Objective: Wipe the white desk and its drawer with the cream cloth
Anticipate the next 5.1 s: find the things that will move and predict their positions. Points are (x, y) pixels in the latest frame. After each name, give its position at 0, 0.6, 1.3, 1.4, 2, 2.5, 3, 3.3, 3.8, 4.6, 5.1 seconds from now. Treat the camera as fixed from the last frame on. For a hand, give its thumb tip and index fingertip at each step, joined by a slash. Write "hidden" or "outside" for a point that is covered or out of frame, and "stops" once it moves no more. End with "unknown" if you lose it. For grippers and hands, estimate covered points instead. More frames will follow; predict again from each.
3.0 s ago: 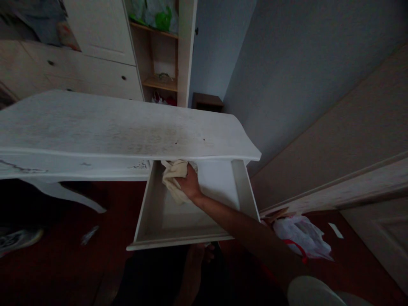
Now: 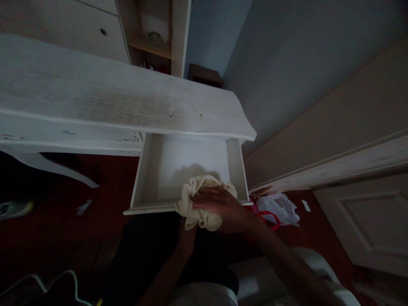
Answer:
cream cloth: (203, 201) (225, 175) (215, 149) (215, 150) (216, 161) (216, 178) (191, 158) (169, 155) (169, 177) (181, 190) (222, 189)
right hand: (205, 223)/(192, 206) (231, 183)/(218, 178) (218, 151)/(211, 146) (218, 151)/(212, 145) (213, 152)/(217, 149) (211, 173)/(214, 166) (187, 158)/(188, 144) (162, 157)/(161, 142) (161, 179)/(156, 175) (182, 194)/(166, 201) (227, 192)/(212, 195)

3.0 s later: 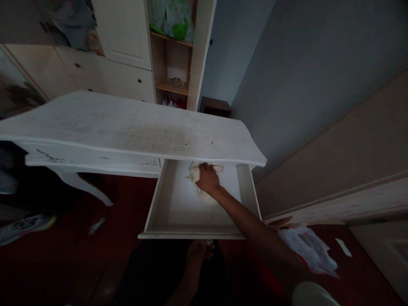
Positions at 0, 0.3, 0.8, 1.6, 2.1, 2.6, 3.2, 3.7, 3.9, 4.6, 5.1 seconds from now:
cream cloth: (202, 181) (182, 178) (181, 200) (191, 215) (234, 217) (234, 202) (224, 183) (188, 182) (181, 184) (204, 179) (229, 173)
right hand: (198, 181)/(200, 168) (175, 180)/(176, 166) (173, 203)/(169, 198) (192, 220)/(176, 226) (239, 220)/(223, 223) (233, 204)/(227, 200) (224, 179)/(220, 169) (185, 179)/(179, 165) (175, 182)/(169, 173) unknown

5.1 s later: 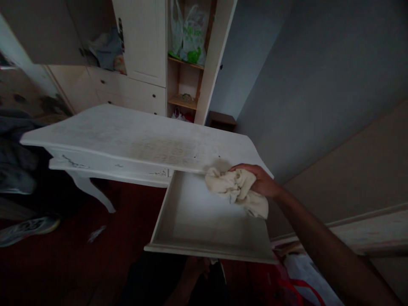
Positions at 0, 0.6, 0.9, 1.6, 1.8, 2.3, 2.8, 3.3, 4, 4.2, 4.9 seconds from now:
cream cloth: (237, 189) (231, 153) (240, 156) stops
white desk drawer: (214, 217) (212, 216) (211, 215) (213, 212) (213, 211) (213, 211) (216, 209) (217, 195) (215, 184) (215, 181) (217, 179)
left hand: (207, 259)/(207, 266) (206, 260)/(211, 268) (207, 259)/(211, 262) (206, 260)/(209, 263) (207, 261)/(211, 262) (209, 258)/(213, 259) (213, 245)/(217, 252) (216, 211)/(219, 218) (211, 180)/(212, 184) (210, 177)/(212, 181) (215, 181)/(215, 184)
right hand: (238, 186)/(230, 175) (234, 161)/(229, 145) (247, 153)/(246, 147) unknown

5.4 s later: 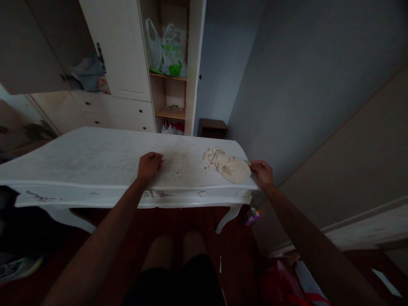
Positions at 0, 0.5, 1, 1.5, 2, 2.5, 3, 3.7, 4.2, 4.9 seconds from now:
cream cloth: (227, 165) (227, 165) (227, 165) (219, 166) (168, 197) (174, 203) (199, 205) (239, 211) (189, 219) (202, 217)
right hand: (251, 166)/(253, 163) (251, 166)/(252, 163) (243, 160)/(246, 158) (211, 166)/(211, 158) (173, 213)/(167, 193) (166, 207)/(155, 199) (199, 211)/(192, 202) (243, 210)/(241, 200) (188, 218)/(187, 199) (200, 217)/(198, 203)

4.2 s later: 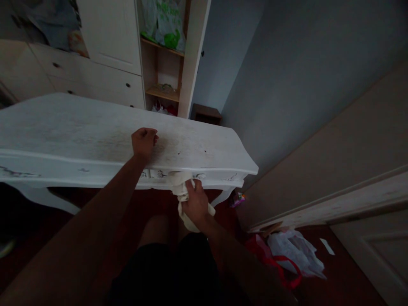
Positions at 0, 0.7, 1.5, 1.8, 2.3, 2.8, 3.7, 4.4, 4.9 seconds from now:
cream cloth: (188, 198) (199, 198) (224, 196) (195, 197) (173, 206) (215, 129) (197, 144) stops
white desk drawer: (200, 178) (200, 178) (200, 178) (200, 178) (200, 178) (200, 178) (200, 178) (201, 182) (203, 191)
left hand: (155, 132)/(157, 133) (154, 132)/(156, 133) (155, 132)/(156, 134) (155, 132)/(157, 133) (155, 131)/(156, 133) (159, 134)/(161, 136) (179, 141)/(176, 138) (174, 138)/(171, 142) (169, 140)/(170, 140)
right hand: (187, 197)/(187, 180) (197, 197)/(195, 185) (225, 188)/(226, 180) (191, 189)/(195, 177) (170, 199)/(167, 178) (215, 129)/(224, 116) (210, 176)/(203, 181) (204, 181)/(199, 185) (210, 205)/(202, 212)

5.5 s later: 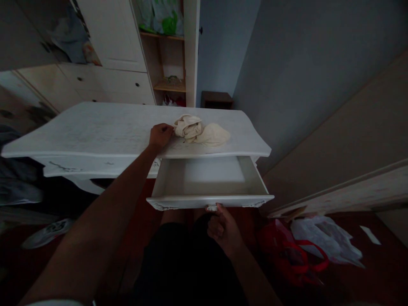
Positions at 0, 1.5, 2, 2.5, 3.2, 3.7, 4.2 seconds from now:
cream cloth: (200, 130) (205, 135) (213, 161) (189, 177) (190, 175) (187, 173) (183, 172)
white desk drawer: (210, 183) (209, 196) (211, 196) (216, 197) stops
left hand: (171, 129)/(173, 130) (214, 130)/(195, 117) (208, 162)/(204, 148) (194, 173)/(184, 168) (204, 178)/(188, 165) (186, 161)/(184, 158) (178, 160)/(176, 159)
right hand: (217, 204)/(208, 212) (218, 230)/(208, 233) (217, 229)/(205, 235) (218, 231)/(209, 234) (218, 230)/(208, 236) (213, 233)/(205, 239) (212, 229)/(207, 225)

